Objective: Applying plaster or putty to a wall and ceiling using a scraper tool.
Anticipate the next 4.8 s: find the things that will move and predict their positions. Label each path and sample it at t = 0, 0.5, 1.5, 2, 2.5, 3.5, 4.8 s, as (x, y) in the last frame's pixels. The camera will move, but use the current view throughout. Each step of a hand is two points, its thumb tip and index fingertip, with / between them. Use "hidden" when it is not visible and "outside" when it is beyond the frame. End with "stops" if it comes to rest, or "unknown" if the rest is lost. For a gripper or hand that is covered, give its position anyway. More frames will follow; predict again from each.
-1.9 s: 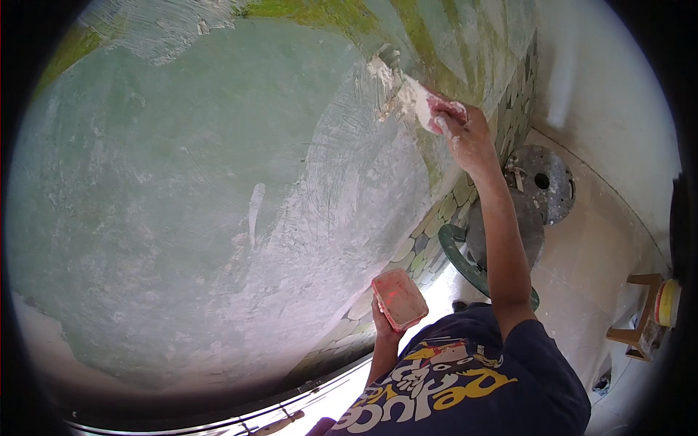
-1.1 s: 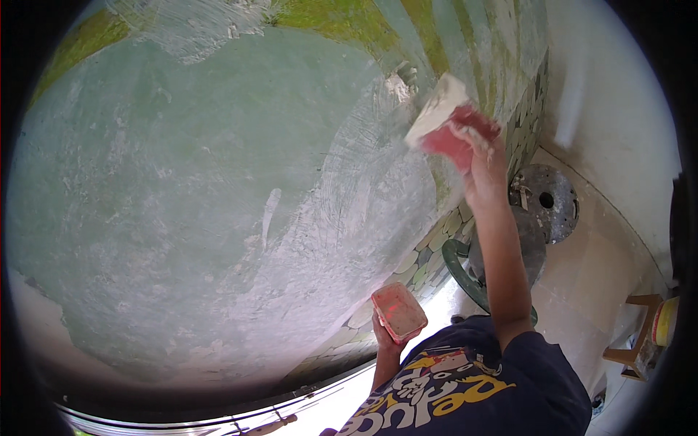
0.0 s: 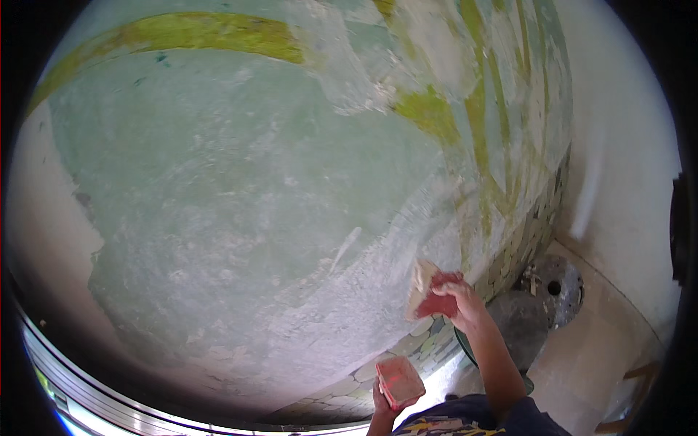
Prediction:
red plastic putty tub: (400, 381) (382, 391) (353, 423) (343, 427) (319, 432) (345, 426) (349, 414)
red putty scraper: (432, 291) (477, 325) (407, 326) (63, 146) (102, 199) (93, 171) (78, 220)
left hand: (379, 377)/(399, 366) (359, 390)/(380, 379) (331, 423)/(341, 408) (316, 425)/(328, 412) (293, 428)/(306, 416) (316, 418)/(335, 408) (319, 406)/(341, 396)
right hand: (440, 291)/(439, 276) (488, 326)/(490, 314) (413, 323)/(409, 308) (89, 185)/(63, 152) (124, 212)/(86, 210) (108, 190)/(76, 167) (86, 232)/(75, 210)

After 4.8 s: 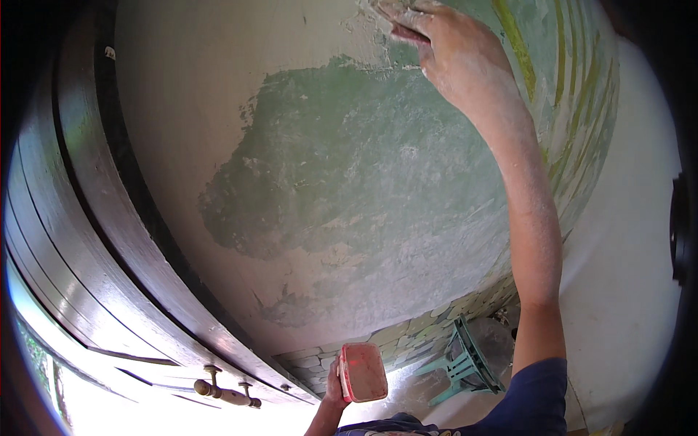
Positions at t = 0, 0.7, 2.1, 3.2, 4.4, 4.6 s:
red plastic putty tub: (363, 372) (366, 374) (352, 382) (351, 380) (365, 381) (371, 394)
red putty scraper: (405, 24) (418, 73) (428, 45) (485, 21) (420, 280) (419, 360)
left hand: (334, 358)/(358, 352) (338, 360)/(361, 355) (323, 368)/(345, 361) (323, 366)/(344, 360) (341, 369)/(362, 364) (356, 372)/(378, 369)
right hand: (408, 42)/(411, 17) (433, 93)/(383, 50) (438, 48)/(452, 33) (478, 15)/outside (420, 290)/(406, 283) (422, 366)/(415, 358)

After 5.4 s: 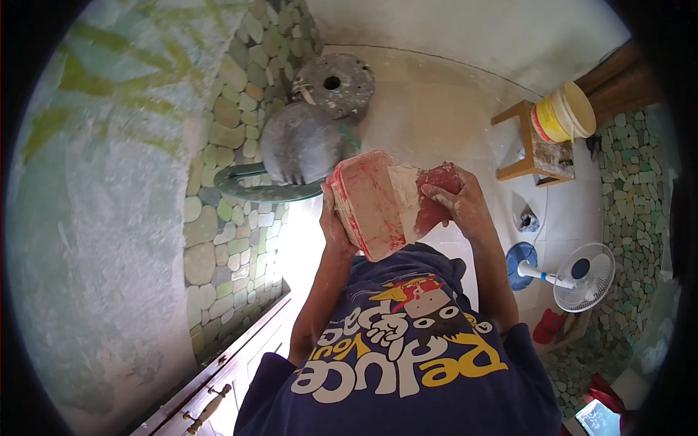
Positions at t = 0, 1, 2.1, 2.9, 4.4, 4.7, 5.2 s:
red plastic putty tub: (368, 205) (441, 45) outside outside outside outside outside
red putty scraper: (423, 198) (465, 43) outside outside outside outside outside
left hand: (321, 187)/(354, 170) (409, 21)/(427, 28) outside outside outside outside outside
right hand: (425, 190)/(427, 184) (481, 60)/(472, 46) outside outside outside outside outside

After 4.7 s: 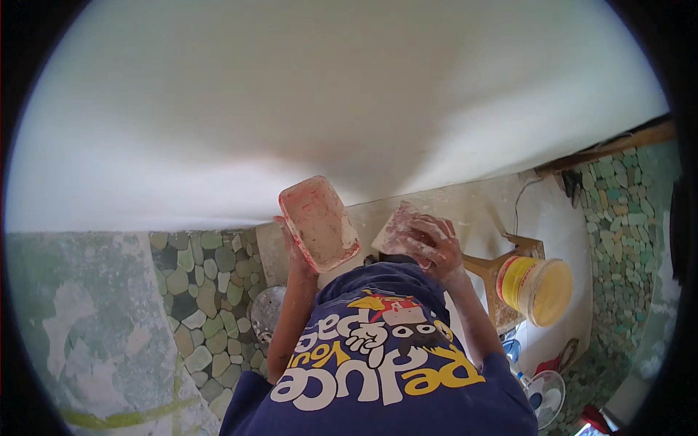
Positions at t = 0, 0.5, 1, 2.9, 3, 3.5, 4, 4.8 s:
red plastic putty tub: (320, 223) (301, 226) (310, 249) (213, 269) (206, 271) (195, 271) (187, 266) (187, 266)
red putty scraper: (402, 233) (359, 219) (354, 226) (211, 236) (205, 243) (198, 265) (196, 257) (190, 240)
left hand: (275, 220)/(307, 198) (259, 233)/(289, 207) (264, 254)/(289, 224) (191, 280)/(205, 264) (184, 280)/(201, 267) (173, 272)/(190, 264) (164, 268)/(183, 258) (163, 272)/(182, 259)
right hand: (407, 254)/(398, 242) (371, 229)/(358, 218) (359, 222)/(346, 211) (216, 236)/(204, 226) (209, 243)/(197, 233) (203, 265)/(197, 262) (197, 256)/(194, 249) (188, 240)/(186, 234)

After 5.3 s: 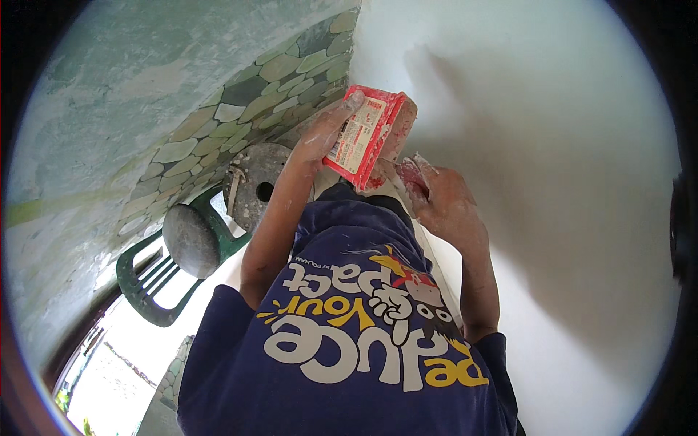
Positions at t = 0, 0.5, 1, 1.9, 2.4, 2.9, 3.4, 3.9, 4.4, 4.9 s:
red plastic putty tub: (370, 136) (378, 149) (349, 130) (308, 145) (318, 99) (332, 92) (320, 102) (351, 83) (354, 84) (349, 77)
red putty scraper: (407, 182) (411, 182) (441, 167) (398, 32) outside outside (381, 16) (470, 37) (479, 1) (510, 42)
left hand: (357, 94)/(370, 115) (368, 108)/(379, 127) (310, 104)/(341, 103) (265, 131)/(289, 120) (284, 68)/(314, 71) (307, 57)/(328, 69) (312, 60)/(334, 69) (330, 49)/(352, 64) (337, 48)/(356, 65) (331, 40)/(352, 58)
right hand: (415, 187)/(415, 167) (417, 182)/(411, 163) (452, 181)/(451, 153) (419, 49)/(418, 18) outside (503, 11)/outside (419, 31)/(411, 7) (475, 46)/(490, 44) (489, 17)/(505, 13) (517, 57)/(535, 64)

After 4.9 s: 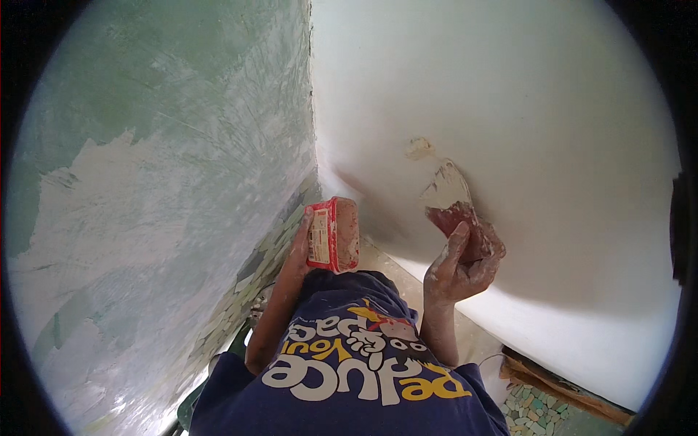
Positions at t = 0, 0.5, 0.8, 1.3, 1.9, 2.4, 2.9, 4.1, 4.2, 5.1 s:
red putty scraper: (452, 207) (426, 186) (414, 180) (424, 188) (426, 192) (429, 192) (418, 184) (446, 218) (434, 213) (430, 145)
right hand: (460, 223)/(474, 217) (430, 200)/(451, 199) (413, 185)/(429, 199) (425, 188)/(437, 207) (425, 195)/(436, 215) (427, 199)/(444, 219) (412, 189)/(430, 206) (444, 225)/(459, 247) (431, 221)/(444, 246) (388, 201)/(390, 166)

